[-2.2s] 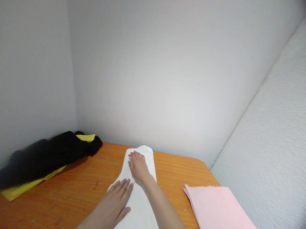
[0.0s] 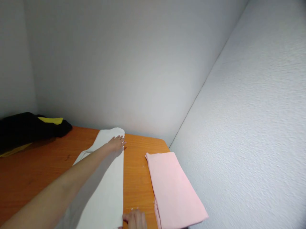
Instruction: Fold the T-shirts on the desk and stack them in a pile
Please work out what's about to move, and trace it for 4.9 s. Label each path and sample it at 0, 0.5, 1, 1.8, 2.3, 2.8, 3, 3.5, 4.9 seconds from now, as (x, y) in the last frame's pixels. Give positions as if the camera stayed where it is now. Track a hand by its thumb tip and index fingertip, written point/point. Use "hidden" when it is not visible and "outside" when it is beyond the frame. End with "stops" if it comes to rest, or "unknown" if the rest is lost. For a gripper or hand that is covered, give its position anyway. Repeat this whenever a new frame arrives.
white T-shirt: (103, 181) (103, 181) (103, 181) (103, 181) (103, 181) (103, 181) (103, 181) (103, 181) (86, 194)
left hand: (126, 144)/(126, 139) (124, 144)/(123, 138) (113, 154)/(116, 147) (93, 173)/(95, 159) (94, 171)/(95, 159) (93, 172)/(96, 161) (89, 183)/(98, 171) (66, 223)/(76, 195) (53, 170)/(58, 164)

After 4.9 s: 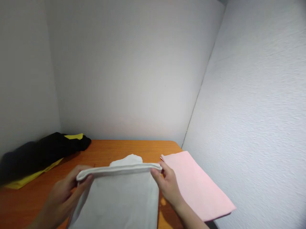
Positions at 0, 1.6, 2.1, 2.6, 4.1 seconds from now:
white T-shirt: (120, 194) (124, 186) (126, 174) (126, 174) (168, 189)
left hand: (95, 171)/(96, 168) (92, 211)/outside (123, 193)/(122, 178) (120, 194)/(123, 180) (154, 159)/(145, 161)
right hand: (153, 171)/(155, 177) (151, 202)/(152, 211) (125, 191)/(131, 170) (126, 195)/(131, 173) (188, 187)/(191, 189)

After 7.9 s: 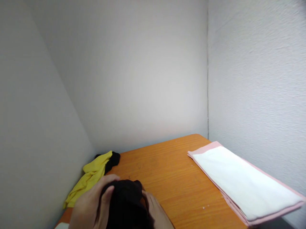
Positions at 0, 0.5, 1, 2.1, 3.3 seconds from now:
black T-shirt with heart print: (127, 205) (138, 205) (150, 205) (153, 187) (151, 202)

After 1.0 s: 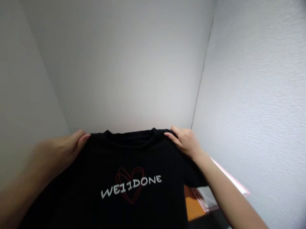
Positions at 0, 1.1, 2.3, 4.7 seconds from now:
black T-shirt with heart print: (127, 194) (131, 178) (128, 191) (125, 192)
left hand: (95, 138)/(86, 140) (130, 158)/(130, 154) (124, 176)/(124, 166) unknown
right hand: (167, 134)/(171, 136) (133, 157)/(134, 152) (134, 177)/(137, 164) (126, 144)/(128, 141)

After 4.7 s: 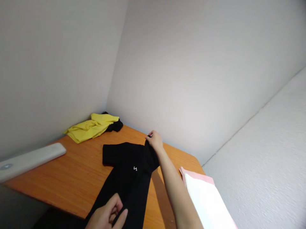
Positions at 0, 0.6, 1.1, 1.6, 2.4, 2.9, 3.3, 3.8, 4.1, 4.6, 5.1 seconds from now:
black T-shirt with heart print: (130, 181) (123, 183) (122, 182) (121, 179) (122, 172) (122, 172) (122, 172) (120, 170) (122, 171) (123, 170) (123, 172)
right hand: (146, 138)/(149, 137) (130, 144)/(135, 146) unknown

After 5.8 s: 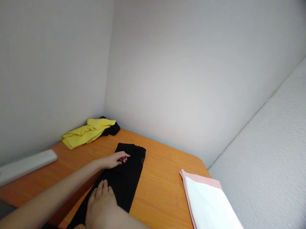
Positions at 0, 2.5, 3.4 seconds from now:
black T-shirt with heart print: (116, 181) (117, 201) (121, 184)
left hand: (121, 163)/(130, 158) (86, 214)/(96, 205) (111, 171)/(105, 170)
right hand: outside/(94, 186) (136, 224)/outside (139, 168)/(140, 171)

